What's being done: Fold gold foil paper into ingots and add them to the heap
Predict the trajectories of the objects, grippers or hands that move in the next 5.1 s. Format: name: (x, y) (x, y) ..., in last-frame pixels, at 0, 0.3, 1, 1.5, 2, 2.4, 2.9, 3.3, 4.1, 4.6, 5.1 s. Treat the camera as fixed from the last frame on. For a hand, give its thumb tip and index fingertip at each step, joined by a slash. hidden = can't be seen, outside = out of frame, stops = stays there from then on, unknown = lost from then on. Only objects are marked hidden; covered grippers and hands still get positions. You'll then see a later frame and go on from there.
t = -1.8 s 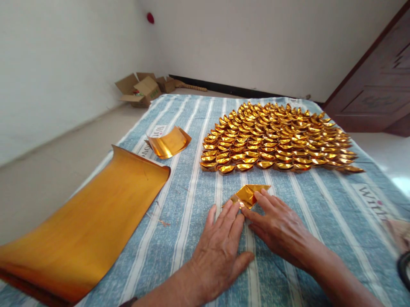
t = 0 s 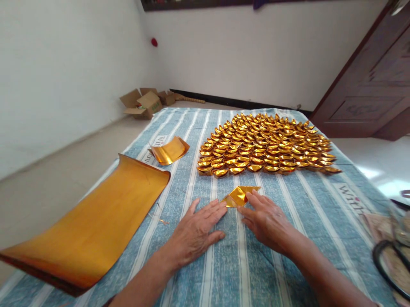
folded gold foil piece: (239, 196) (238, 196) (239, 195) (240, 195) (240, 198) (244, 197) (238, 209) stops
left hand: (224, 233)/(231, 209) (218, 232)/(223, 212) (230, 224)/(239, 211) (230, 200)/(232, 203) (229, 201)/(229, 195) (232, 196)/(231, 202) (233, 212)/(230, 219) (232, 209)/(230, 214) (231, 207)/(229, 217) (230, 214)/(230, 217) (229, 212)/(231, 218)
right hand: (246, 216)/(237, 209) (244, 217)/(238, 211) (243, 215)/(238, 213) (250, 188)/(246, 192) (249, 191)/(248, 194) (252, 199)/(251, 202) (247, 206)/(245, 212) stops

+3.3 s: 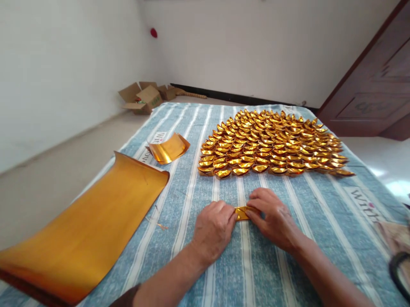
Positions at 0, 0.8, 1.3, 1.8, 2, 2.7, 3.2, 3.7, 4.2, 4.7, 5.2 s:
left hand: (235, 213)/(233, 218) (234, 212)/(231, 221) (233, 219)/(233, 222) (232, 217)/(234, 223) (232, 217)/(233, 224) (223, 221)/(234, 219) (224, 222)/(236, 217) (226, 222)/(234, 220) (225, 220)/(233, 220) (228, 216)/(235, 219) (228, 217)/(234, 219)

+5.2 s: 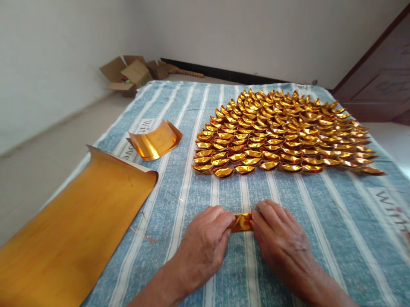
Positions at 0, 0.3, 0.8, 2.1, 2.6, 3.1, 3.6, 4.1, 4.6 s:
folded gold foil piece: (242, 223) (242, 222) (242, 222) (250, 231) (252, 229) (246, 228) stops
left hand: (229, 227)/(237, 228) (229, 227)/(237, 234) (229, 227)/(237, 234) (238, 239)/(241, 224) (237, 249)/(237, 207) (234, 223)/(232, 213) (233, 224)/(231, 216) (231, 226)/(231, 219) (230, 226)/(231, 220)
right hand: (256, 221)/(251, 219) (257, 221)/(251, 217) (257, 220)/(250, 216) (266, 220)/(269, 222) (264, 216)/(268, 219) (260, 218)/(263, 220) (258, 220)/(261, 222) stops

